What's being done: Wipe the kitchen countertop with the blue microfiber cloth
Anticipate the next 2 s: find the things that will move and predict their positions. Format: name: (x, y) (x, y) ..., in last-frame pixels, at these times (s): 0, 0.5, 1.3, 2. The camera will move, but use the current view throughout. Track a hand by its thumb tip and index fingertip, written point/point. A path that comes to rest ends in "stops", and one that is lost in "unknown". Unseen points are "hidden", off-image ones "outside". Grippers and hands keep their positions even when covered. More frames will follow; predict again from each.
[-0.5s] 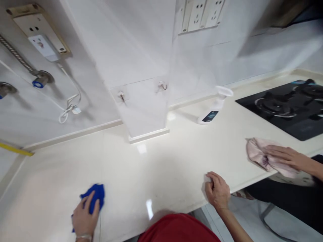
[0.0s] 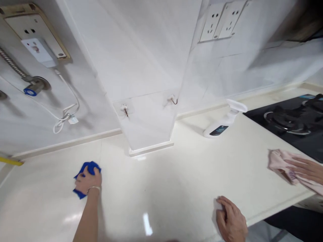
blue microfiber cloth: (87, 177) (116, 141) (130, 179) (171, 191)
left hand: (94, 167)/(86, 168) (123, 137)/(121, 134) (137, 179)/(137, 169) (171, 200)/(172, 191)

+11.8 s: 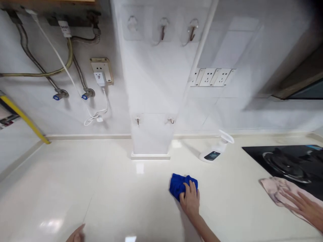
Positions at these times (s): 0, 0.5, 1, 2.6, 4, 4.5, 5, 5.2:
blue microfiber cloth: (183, 187) (146, 168) (113, 180) (122, 156) (78, 162) (98, 146) (115, 164) (122, 188)
right hand: (183, 192)/(183, 184) (143, 173)/(148, 165) (139, 195)/(140, 182) (180, 228)/(179, 209) unknown

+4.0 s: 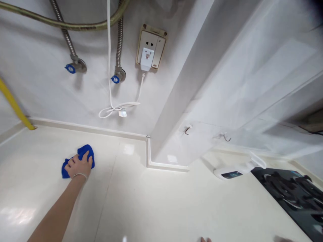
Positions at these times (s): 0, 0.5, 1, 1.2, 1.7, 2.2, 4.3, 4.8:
blue microfiber cloth: (78, 161) (105, 143) (128, 170) (139, 204) outside outside (126, 197) (130, 196)
left hand: (89, 156)/(85, 152) (114, 140)/(110, 137) (138, 172)/(138, 164) (149, 210)/(150, 196) outside/(68, 228) outside (138, 205)/(136, 190) (140, 202)/(139, 186)

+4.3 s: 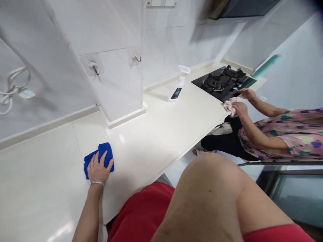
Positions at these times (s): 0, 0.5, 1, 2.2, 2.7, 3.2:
blue microfiber cloth: (99, 161) (101, 158) (97, 151) (80, 127) (23, 161) (18, 181)
left hand: (111, 159)/(106, 151) (112, 156)/(106, 148) (109, 149)/(103, 141) (86, 121)/(86, 118) (31, 149)/(27, 150) (26, 165)/(20, 168)

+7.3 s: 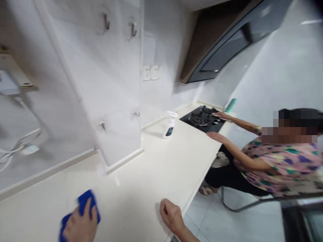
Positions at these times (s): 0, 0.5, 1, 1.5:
blue microfiber cloth: (81, 215) (87, 172) (87, 168) (98, 201)
left hand: (93, 206)/(89, 196) (95, 166)/(92, 163) (96, 159)/(93, 158) (107, 194)/(104, 186)

